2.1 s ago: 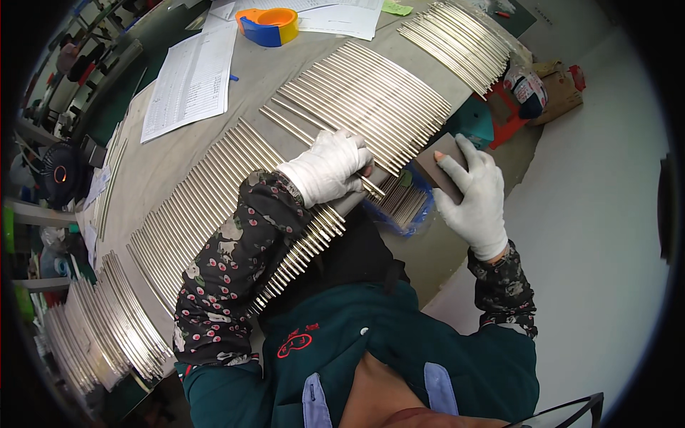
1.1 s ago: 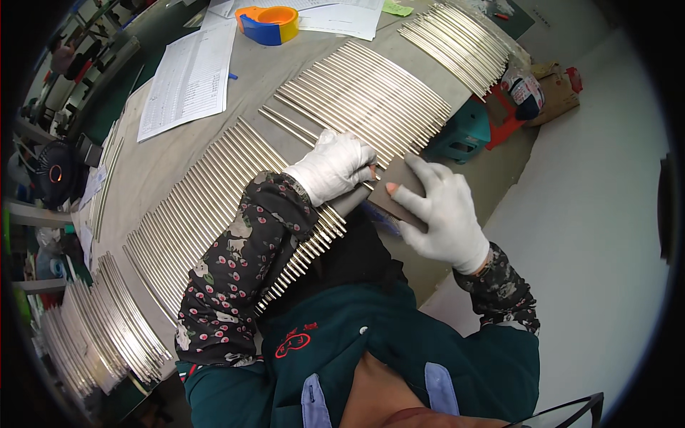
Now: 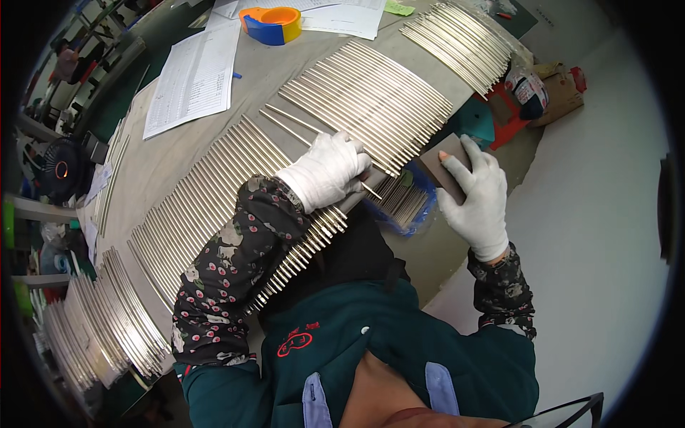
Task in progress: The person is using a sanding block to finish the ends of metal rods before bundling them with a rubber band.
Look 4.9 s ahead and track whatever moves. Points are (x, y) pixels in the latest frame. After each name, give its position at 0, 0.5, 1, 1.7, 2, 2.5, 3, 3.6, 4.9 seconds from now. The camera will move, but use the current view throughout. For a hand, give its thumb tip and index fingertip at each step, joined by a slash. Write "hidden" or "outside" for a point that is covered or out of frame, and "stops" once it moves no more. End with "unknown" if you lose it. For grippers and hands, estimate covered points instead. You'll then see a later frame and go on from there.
brown sanding block: (447, 166) (392, 207) (444, 139) (428, 52) (436, 58) stops
small batch of metal rods: (367, 107) (367, 107) (367, 107) (369, 106) (360, 112) (349, 120) (358, 118) (364, 121) (359, 113)
left hand: (355, 188)/(359, 172) (361, 183)/(364, 173) (365, 187)/(372, 179) (357, 169)/(349, 119) (357, 170)/(351, 120) (338, 190)/(335, 137) (339, 189)/(333, 131) (369, 167)/(365, 119) (393, 125)/(391, 131)
right hand: (447, 191)/(448, 156) (407, 227)/(398, 192) (441, 162)/(440, 129) (425, 62)/(434, 46) (393, 82)/(410, 77) (386, 111)/(397, 89) (425, 120)/(428, 100) (441, 114)/(443, 126) (431, 155)/(435, 161)

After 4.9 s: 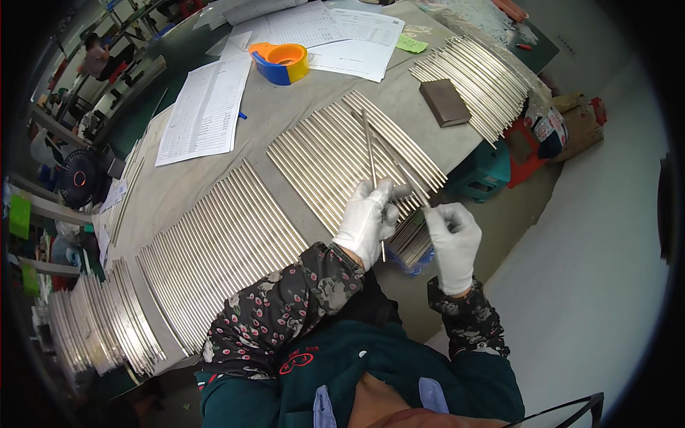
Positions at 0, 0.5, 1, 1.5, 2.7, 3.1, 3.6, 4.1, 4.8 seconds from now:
handful of metal rods: (374, 177) (347, 190) (352, 188) (336, 198) (314, 210) (320, 209) (316, 208) (321, 208) (261, 230)
left hand: (388, 179)/(387, 183) (368, 194)/(360, 194) (375, 195)/(371, 198) (362, 203)/(356, 209) (338, 212)/(336, 221) (347, 212)/(352, 215) (343, 221)/(346, 225) (350, 220)/(357, 220) (275, 235)/(289, 244)
right hand: (426, 210)/(430, 216) (418, 201)/(416, 217) (415, 218)/(414, 225) (403, 213)/(400, 223) (394, 222)/(394, 233) (390, 238)/(397, 242) (386, 231)/(385, 239) (385, 252)/(391, 260) (371, 249)/(373, 259)

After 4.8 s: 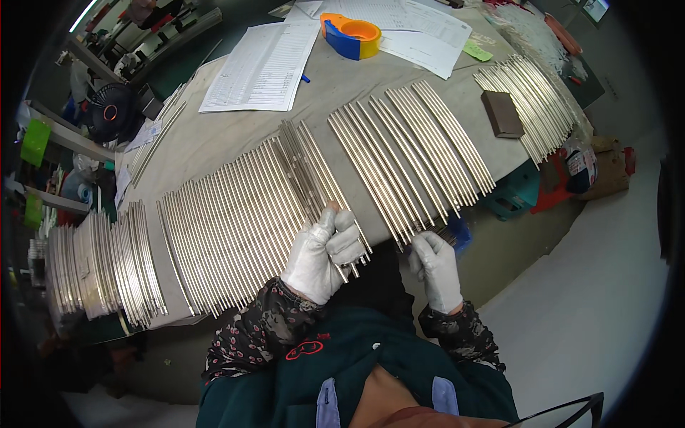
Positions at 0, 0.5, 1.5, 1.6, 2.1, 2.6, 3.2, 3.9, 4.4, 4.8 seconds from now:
handful of metal rods: (316, 196) (336, 201) (124, 254) (124, 256) (137, 267) stops
small batch of metal rods: (414, 159) (414, 159) (414, 159) (414, 159) (414, 159) (414, 159) (414, 159) (429, 143) (440, 142) (406, 168)
large batch of metal rods: (252, 225) (252, 225) (252, 225) (252, 225) (252, 225) (252, 225) (252, 225) (252, 225) (258, 220) (278, 225)
left hand: (327, 205)/(339, 216) (360, 214)/(367, 222) (149, 274)/(142, 272) (140, 276)/(131, 275) (158, 278)/(142, 279) (151, 285)/(130, 276) (208, 286)/(174, 251) (219, 292)/(180, 254) (235, 301)/(202, 253) (240, 300)/(208, 252)
right hand: (410, 239)/(408, 249) (415, 242)/(423, 251) (408, 251)/(405, 247) (406, 249)/(404, 245) (385, 251)/(383, 250) (341, 360)/(338, 346) (439, 197)/(444, 139) (439, 145)/(447, 118) (445, 121)/(461, 104) (415, 152)/(432, 127)

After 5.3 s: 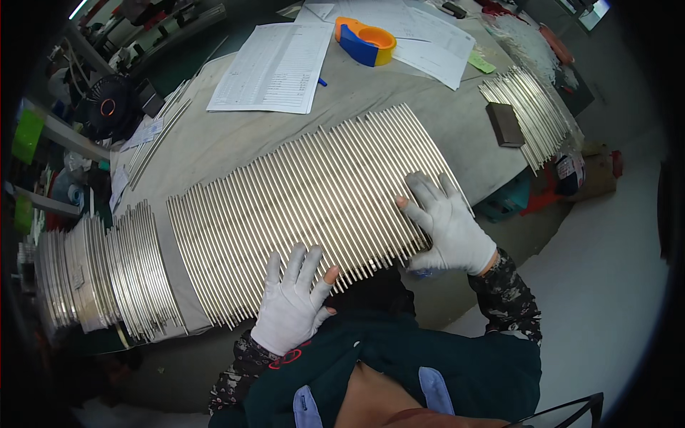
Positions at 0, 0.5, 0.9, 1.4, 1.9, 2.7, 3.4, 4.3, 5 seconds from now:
large batch of metal rods: (294, 219) (327, 208) (333, 207) (332, 206) (328, 208) (319, 208) (321, 208) (326, 211) (319, 215)
left hand: (332, 315)/(338, 267) (315, 307)/(309, 260) (215, 292)/(196, 250) (191, 297)/(190, 259) (193, 296)/(192, 260) unknown
right hand: (405, 265)/(399, 198) (438, 222)/(442, 186) (464, 203)/(463, 193) (462, 200)/(460, 192) (458, 201)/(459, 190) (425, 224)/(430, 180) (423, 228)/(427, 179) (453, 187)/(456, 178) (443, 193)/(442, 184)

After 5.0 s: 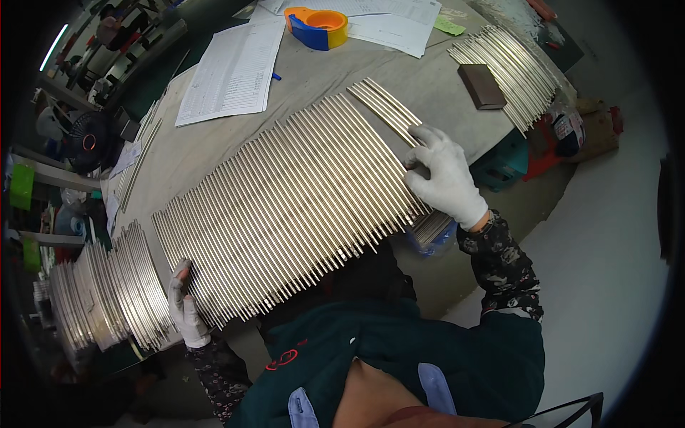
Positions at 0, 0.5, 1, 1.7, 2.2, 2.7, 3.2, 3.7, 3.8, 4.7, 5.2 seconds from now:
large batch of metal rods: (289, 210) (281, 214) (272, 219) (260, 225) (253, 229) (253, 228) (241, 236) (235, 238) (237, 238) (228, 245) (220, 251)
left hand: (187, 298)/(184, 268) (190, 298)/(186, 269) (192, 298)/(188, 269) (195, 298)/(193, 268) (197, 298)/(195, 269) (198, 295)/(195, 268) (202, 295)/(197, 268) (205, 291)/(198, 269) (204, 292)/(199, 268) (208, 291)/(193, 270) (194, 295)/(196, 268)
right hand: (418, 169)/(415, 160) (409, 172)/(409, 169) (403, 173)/(403, 170) (388, 189)/(387, 184) (382, 190)/(382, 185) (374, 196)/(375, 188) (356, 207)/(354, 197) (343, 219)/(335, 207) (347, 212)/(339, 199) (333, 244)/(315, 242) (325, 250)/(307, 249)

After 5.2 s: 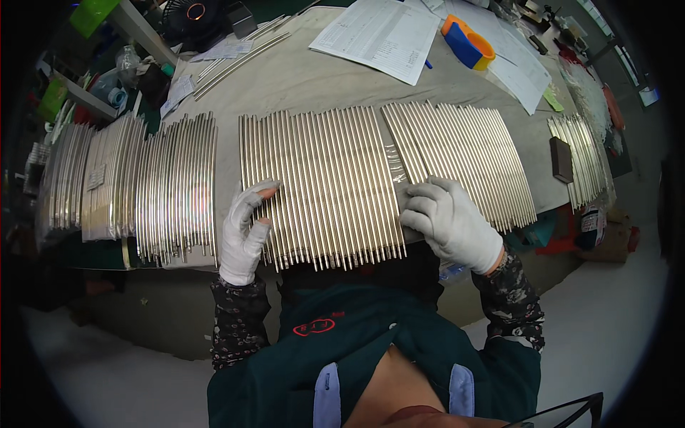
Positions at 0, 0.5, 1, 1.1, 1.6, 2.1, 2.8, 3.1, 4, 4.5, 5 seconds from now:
printed paper sheet: (520, 75) (520, 75) (520, 75) (520, 75) (520, 75) (520, 75) (520, 75) (520, 75) (520, 75) (524, 72) (541, 54)
large batch of metal rods: (319, 187) (312, 189) (303, 191) (301, 190) (294, 191) (291, 191) (279, 191) (272, 195) (266, 175) (262, 170) (264, 177)
left hand: (269, 221)/(271, 193) (266, 222)/(268, 191) (263, 223)/(261, 187) (265, 221)/(264, 184) (261, 219)/(270, 187) (247, 214)/(266, 186) (249, 216)/(268, 184) (248, 214)/(265, 186) (311, 230)/(295, 194) (314, 229)/(288, 198) (309, 224)/(295, 190)
right hand: (421, 229)/(408, 222) (410, 228)/(397, 219) (398, 230)/(380, 218) (399, 228)/(379, 217) (385, 222)/(370, 214) (375, 220)/(351, 210) (349, 216)/(337, 210) (343, 217)/(324, 210) (419, 168)/(414, 157) (489, 88)/(489, 89) (577, 58)/(575, 57)

